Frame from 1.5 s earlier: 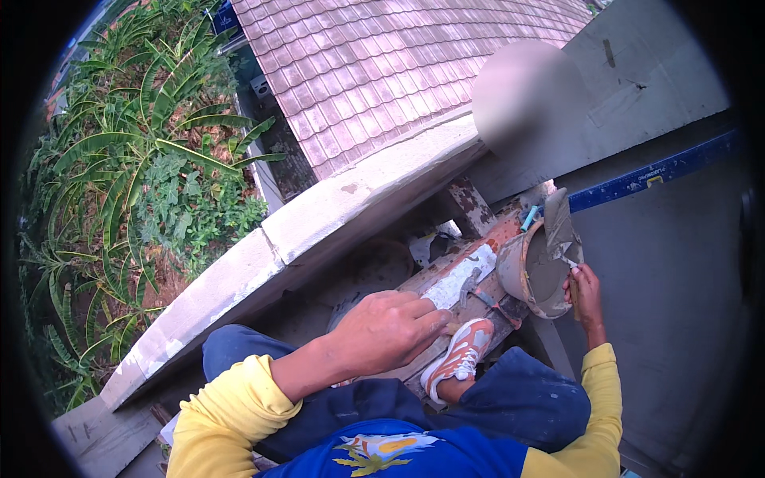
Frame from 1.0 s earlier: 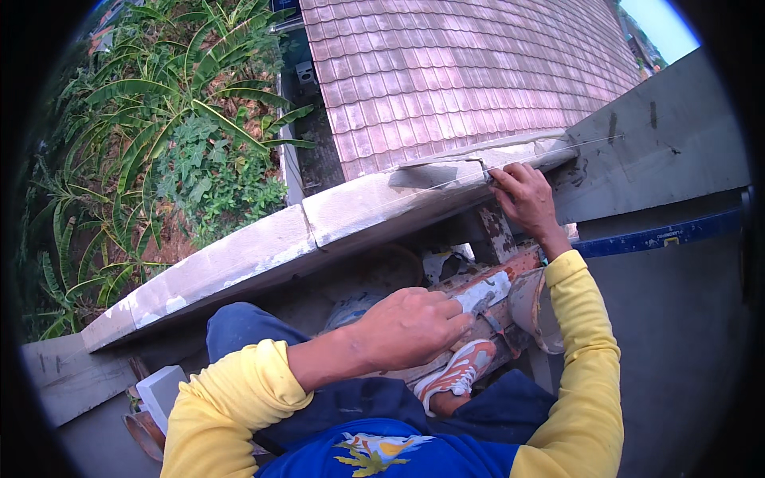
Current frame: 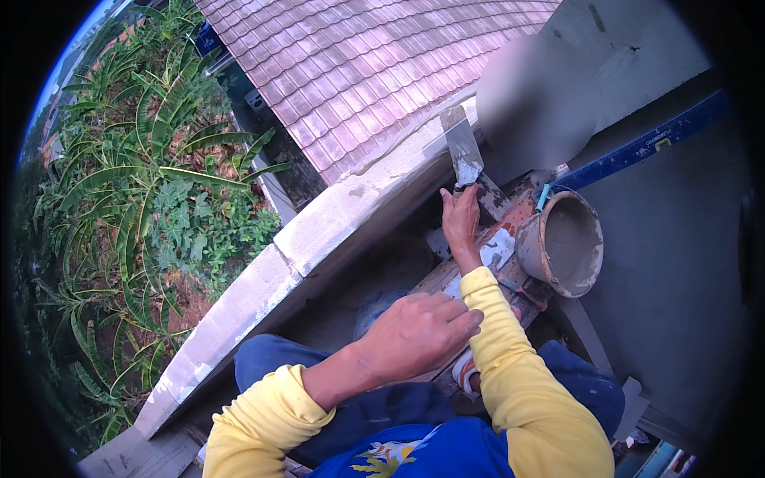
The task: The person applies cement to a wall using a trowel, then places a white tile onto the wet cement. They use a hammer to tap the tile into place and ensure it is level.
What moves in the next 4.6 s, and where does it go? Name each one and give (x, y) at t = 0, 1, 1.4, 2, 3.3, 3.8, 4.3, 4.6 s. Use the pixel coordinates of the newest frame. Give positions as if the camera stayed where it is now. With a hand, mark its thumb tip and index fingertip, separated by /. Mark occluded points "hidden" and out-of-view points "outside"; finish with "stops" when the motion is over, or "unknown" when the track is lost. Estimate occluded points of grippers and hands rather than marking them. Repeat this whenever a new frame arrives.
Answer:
metal trowel with wooden handle: (465, 161) (406, 284) (602, 244) (581, 260) (595, 254) (569, 134) (562, 124) (581, 147)
thin white guide string: (537, 75) (537, 75) (537, 75) (537, 75) (572, 69) (570, 104) (554, 111) (569, 128)
left hand: (465, 335)/(470, 319) (456, 332)/(465, 315) (450, 310)/(457, 296) (461, 287)/(465, 274) (562, 78)/(556, 81) (532, 189)/(529, 183) (514, 187)/(519, 183) (489, 186)/(495, 183)
right hand: (441, 191)/(459, 185) (416, 311)/(420, 301) (600, 277)/(608, 270) (584, 287)/(592, 282) (592, 278)/(601, 270) (568, 169)/(576, 161) (554, 157)/(564, 152) (568, 178)/(577, 175)

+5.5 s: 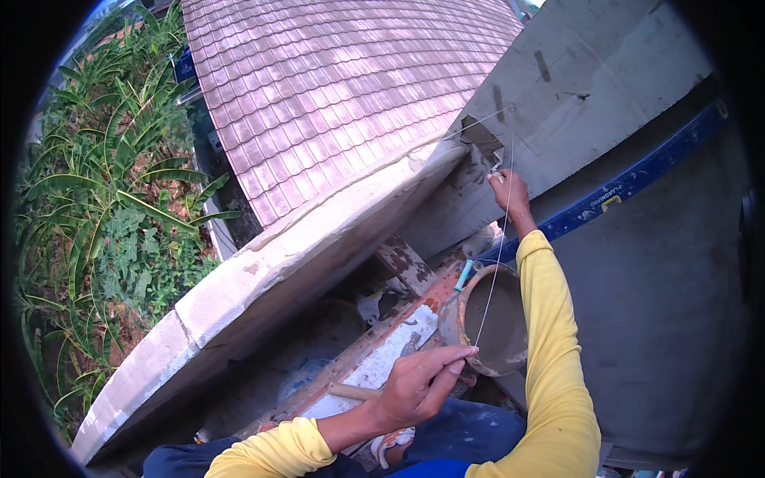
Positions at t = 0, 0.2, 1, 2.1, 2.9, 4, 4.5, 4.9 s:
metal trowel with wooden handle: (489, 151) (501, 141) (503, 149) (485, 144) (490, 141) (524, 214) (555, 320) (583, 418)
thin white guide string: (506, 227) (503, 229) (509, 242) (499, 233) (493, 226) (433, 226) (393, 266) hidden
left hand: (457, 364)/(471, 347) (457, 365)/(472, 348) (466, 371)/(483, 354) (472, 367)/(486, 351) (467, 369)/(480, 351) (382, 321)/(385, 306) (372, 355)/(368, 339) (325, 472)/(321, 454)
right hand: (489, 176)/(498, 174) (499, 163)/(504, 165) (503, 173)/(505, 180) (485, 164)/(494, 171) (494, 161)/(501, 164) (530, 230)/(521, 239) (559, 350)/(542, 339) (564, 447)/(556, 439)

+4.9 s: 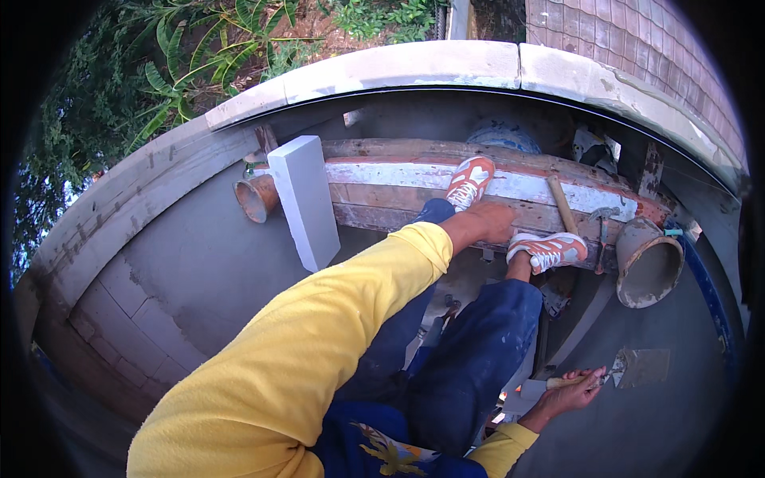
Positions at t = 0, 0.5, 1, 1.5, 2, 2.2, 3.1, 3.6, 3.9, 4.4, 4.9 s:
metal trowel with wooden handle: (619, 372) (583, 326) (519, 314) (375, 227) (234, 196) (218, 250) (666, 387) (656, 296) (654, 327) (675, 388) (668, 404)
white concrete block: (304, 201) (304, 201) (299, 189) (290, 199) (275, 212) (296, 216) (553, 235) (605, 266) (645, 281) (655, 292) (652, 293)
left hand: (511, 231)/(513, 215) (326, 235)/(302, 223) (314, 184)/(274, 175) (302, 221)/(269, 207) (290, 255)/(273, 231) (296, 260)/(293, 247) (506, 293)/(503, 266) (546, 298)/(565, 263) (593, 311)/(634, 265) (609, 311)/(649, 274) (609, 311)/(650, 275)
right hand: (602, 370)/(602, 362) (577, 337)/(567, 348) (508, 322)/(503, 330) (410, 250)/(412, 261) (331, 195)/(338, 188) (350, 225)/(350, 207) (627, 317)/(621, 313) (634, 269)/(626, 275) (623, 295)/(612, 295) (635, 326)/(641, 330) (622, 354)/(629, 359)

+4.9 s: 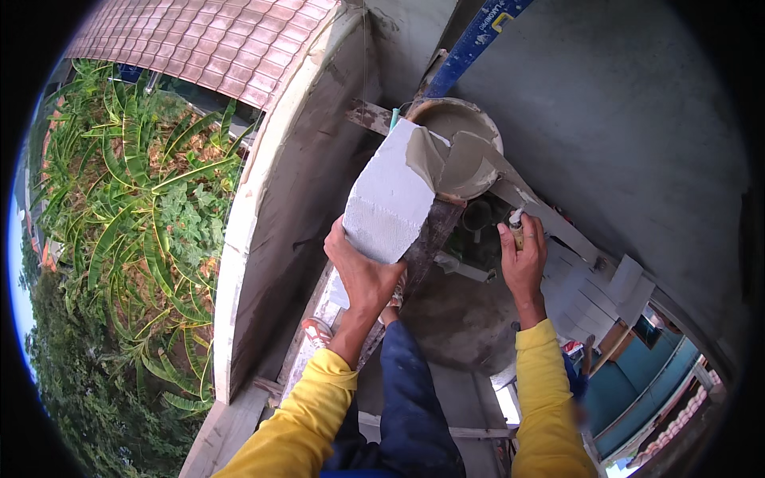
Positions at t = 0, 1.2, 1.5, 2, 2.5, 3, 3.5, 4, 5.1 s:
metal trowel with wooden handle: (502, 185) (486, 167) (485, 182) (461, 233) (494, 159) stops
white concrete block: (390, 195) (405, 203) (397, 203) (399, 200) (365, 193) (378, 207) (360, 245) (352, 277) (163, 318)
left hand: (401, 254)/(340, 217) (402, 256)/(349, 217) (399, 262)/(343, 222) (396, 260)/(342, 219) (376, 261)/(308, 226) (389, 241)/(331, 204) (397, 246)/(354, 195) (351, 325)/(315, 287) (193, 408)/(145, 370)
right hand: (499, 226)/(515, 213) (484, 207)/(496, 189) (496, 218)/(508, 203) (487, 252)/(482, 266) (482, 170)/(497, 169) (381, 331)/(371, 315) (379, 227)/(345, 224) (353, 292)/(325, 276) (161, 320)/(133, 312)

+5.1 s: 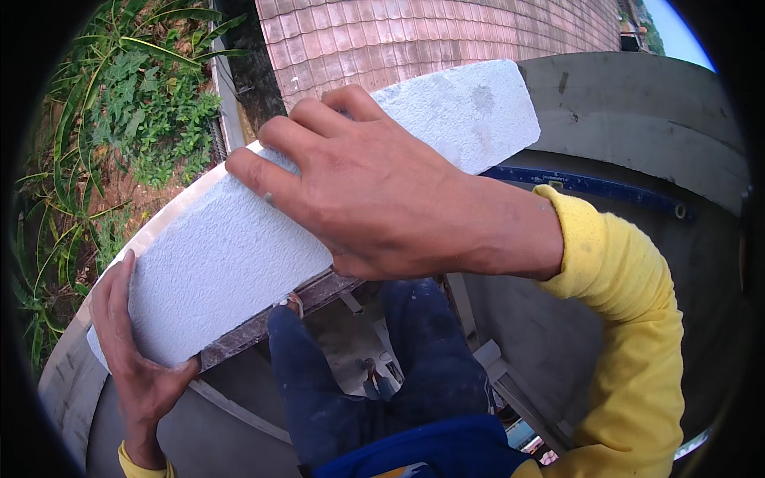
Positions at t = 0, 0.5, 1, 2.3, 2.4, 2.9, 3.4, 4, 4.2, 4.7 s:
white concrete block: (313, 206) (388, 77) (414, 90) (427, 89) (429, 88) (441, 87) (382, 109) (387, 120) (400, 106) (439, 89)
small sledge hammer with wooden handle: (351, 233) (351, 233) (351, 233) (351, 233) (351, 233) (351, 233) (351, 233) (364, 249) (373, 256) (472, 160)
left hand: (179, 352)/(127, 256) (335, 107)/(346, 44) (380, 112)/(384, 72) (386, 111)/(401, 68) (389, 111)/(403, 72) (395, 111)/(396, 66) (397, 102)/(394, 70) (422, 114)/(429, 89) (405, 105)/(403, 69) (401, 114)/(390, 71)
right hand: (322, 208)/(260, 156) (455, 81)/(429, 25) (471, 93)/(449, 50) (464, 97)/(447, 56) (463, 100)/(445, 58) (432, 208)/(436, 194) (375, 254)/(372, 256) (373, 240)/(367, 244) (365, 253)/(363, 259) (459, 166)/(464, 169)

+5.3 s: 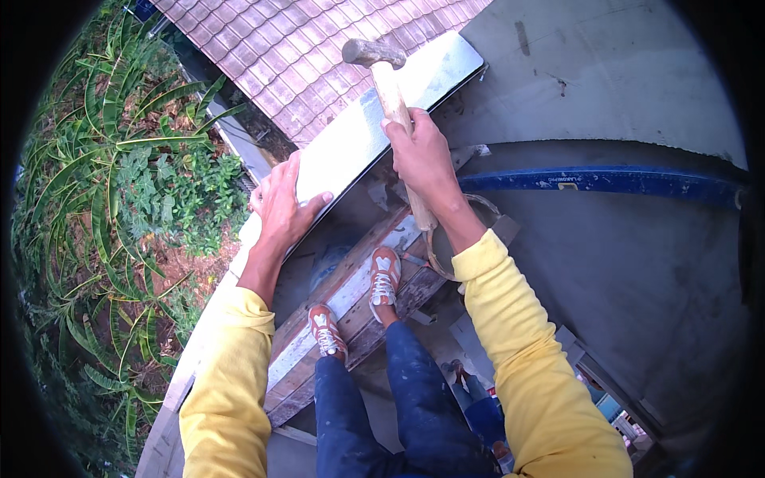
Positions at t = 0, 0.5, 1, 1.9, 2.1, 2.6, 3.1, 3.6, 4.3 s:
white concrete block: (359, 134) (367, 123) (356, 128) (368, 136) (357, 135) (343, 155) (335, 164) (330, 175) (365, 130)
small sledge hammer with wooden handle: (396, 119) (351, 65) (351, 67) (440, 172) (418, 218) (385, 214) (363, 229) (347, 242) (394, 217)
right hand: (389, 121)/(401, 122) (349, 54)/(363, 65) (347, 58)/(371, 62) (422, 197)/(430, 172) (403, 219)/(403, 215) (384, 189)/(383, 195) (355, 211)/(358, 215) (339, 223)/(342, 226) (385, 203)/(389, 205)

